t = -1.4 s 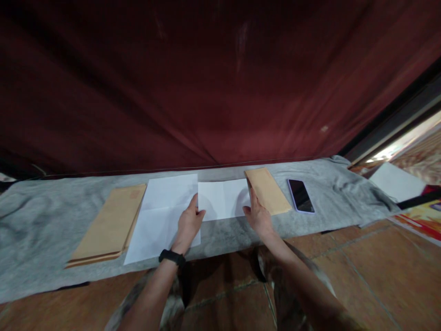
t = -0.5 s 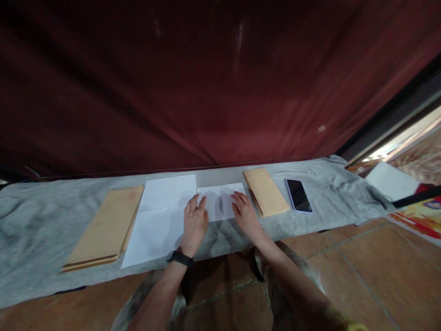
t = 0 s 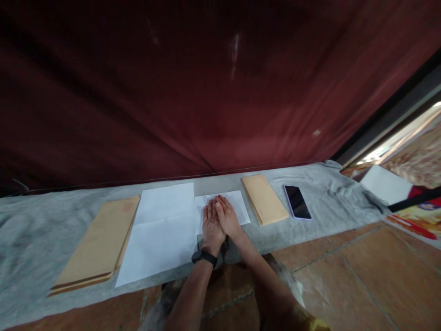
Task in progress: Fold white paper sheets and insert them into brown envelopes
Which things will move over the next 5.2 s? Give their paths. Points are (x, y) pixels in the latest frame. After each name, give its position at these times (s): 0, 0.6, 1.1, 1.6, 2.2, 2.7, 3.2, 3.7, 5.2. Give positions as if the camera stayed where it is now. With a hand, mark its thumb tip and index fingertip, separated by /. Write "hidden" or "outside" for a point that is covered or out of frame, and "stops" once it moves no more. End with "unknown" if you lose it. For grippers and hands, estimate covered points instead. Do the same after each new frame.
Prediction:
left hand: (222, 217)/(221, 203) (216, 215)/(211, 203) (210, 214)/(201, 203) (221, 207)/(220, 196) (212, 213)/(214, 200) (215, 211)/(213, 198) (214, 212)/(209, 200) (214, 215)/(210, 201) (196, 210)/(197, 206)
right hand: (217, 205)/(214, 199) (223, 209)/(225, 198) (228, 210)/(231, 198) (228, 210)/(230, 198) (212, 207)/(211, 197) (221, 207)/(221, 196) (230, 207)/(231, 196) (228, 207)/(230, 195) (214, 237)/(213, 216)

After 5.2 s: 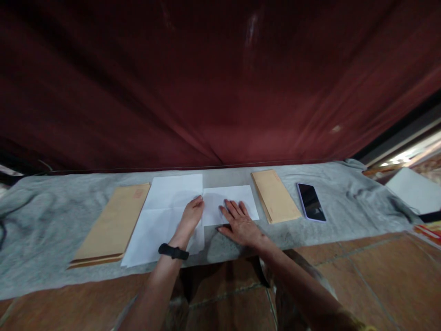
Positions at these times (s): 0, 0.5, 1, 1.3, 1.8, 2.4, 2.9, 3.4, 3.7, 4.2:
folded white paper sheet: (229, 204) (229, 204) (239, 183) (224, 195) (229, 205) stops
left hand: (203, 201)/(205, 197) (212, 204)/(207, 193) (214, 194)/(213, 194) (214, 199)/(209, 190) (210, 206)/(209, 189) (206, 209)/(200, 189) (232, 209)/(233, 203) (227, 202)/(228, 194) (226, 201)/(228, 192) (220, 210)/(228, 200)
right hand: (220, 230)/(220, 208) (221, 226)/(219, 207) (258, 188)/(247, 180) (236, 200)/(235, 200) (227, 219)/(215, 225) (228, 220)/(224, 211) (231, 224)/(224, 214) (234, 227)/(226, 222) (235, 225)/(226, 220) (234, 218)/(225, 210)

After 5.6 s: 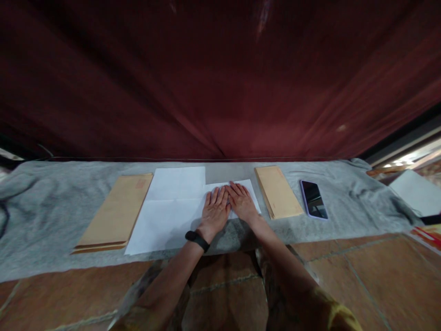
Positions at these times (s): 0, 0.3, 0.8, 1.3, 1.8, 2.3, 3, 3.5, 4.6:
folded white paper sheet: (230, 200) (230, 200) (229, 200) (229, 200) (228, 200) (227, 203) (227, 205) (221, 210) (223, 193)
left hand: (228, 205)/(228, 192) (229, 206)/(228, 192) (230, 207)/(227, 192) (221, 204)/(219, 191) (209, 199)/(206, 189) (207, 195)/(208, 186) (224, 197)/(230, 186) (217, 198)/(225, 185) (199, 177)/(192, 166)
right hand: (230, 197)/(226, 188) (232, 197)/(230, 187) (241, 194)/(241, 184) (236, 198)/(234, 188) (244, 197)/(247, 185) (249, 196)/(251, 186) (242, 199)/(244, 186) (236, 198)/(239, 196) (240, 187)/(241, 187)

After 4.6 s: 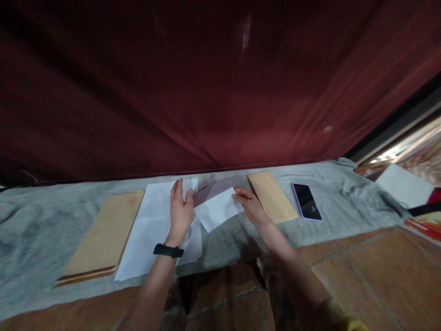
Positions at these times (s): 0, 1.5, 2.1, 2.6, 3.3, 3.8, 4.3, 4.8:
folded white paper sheet: (216, 204) (224, 216) stops
left hand: (191, 190)/(183, 179) (214, 226)/(215, 227) (208, 222)/(205, 205) (207, 222)/(203, 205) (233, 236)/(229, 216) (221, 228)/(218, 209) (220, 226)/(213, 208) (210, 226)/(212, 208)
right hand: (232, 197)/(233, 196) (240, 219)/(242, 222) (241, 215)/(242, 203) (240, 216)/(239, 204) (234, 213)/(232, 204) (224, 219)/(221, 207) (229, 222)/(231, 205) (237, 221)/(236, 205)

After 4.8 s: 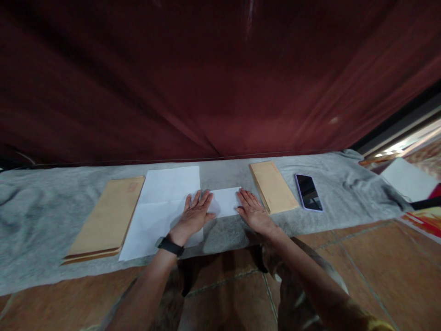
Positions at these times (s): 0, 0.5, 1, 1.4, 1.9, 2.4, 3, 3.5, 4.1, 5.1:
folded white paper sheet: (223, 202) (224, 202) (225, 200) (226, 201) (226, 201) (224, 202) (224, 202) (224, 200) (225, 201) (224, 188)
left hand: (210, 213)/(213, 196) (205, 213)/(211, 196) (219, 229)/(228, 222) (225, 233)/(229, 220) (226, 233)/(226, 223) (228, 231)/(224, 214) (229, 232)/(219, 211) (230, 233)/(228, 212) (228, 230)/(221, 214) (228, 201)/(229, 194)
right hand: (238, 209)/(237, 194) (241, 208)/(237, 195) (222, 214)/(215, 210) (210, 215)/(203, 212) (207, 201)/(203, 196) (219, 209)/(214, 198) (236, 204)/(237, 190) (235, 210)/(232, 194) (244, 207)/(245, 196) (247, 194)/(241, 193)

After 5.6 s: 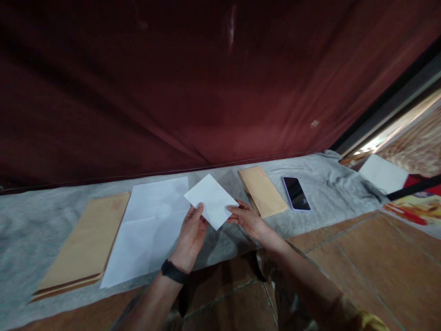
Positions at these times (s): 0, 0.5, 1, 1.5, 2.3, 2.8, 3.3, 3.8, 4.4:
folded white paper sheet: (212, 200) (222, 210) (218, 214) stops
left hand: (205, 204)/(204, 201) (205, 220)/(203, 211) (198, 224)/(198, 214) (198, 226)/(201, 219) (235, 247)/(229, 224) (225, 246)/(218, 225) (219, 252)/(207, 230) (241, 244)/(237, 224) (245, 244)/(240, 227)
right hand: (228, 208)/(227, 205) (236, 202)/(235, 195) (234, 203)/(230, 193) (234, 204)/(229, 194) (232, 203)/(227, 195) (222, 228)/(215, 219) (241, 223)/(228, 213) (237, 222)/(228, 217) (232, 208)/(229, 202)

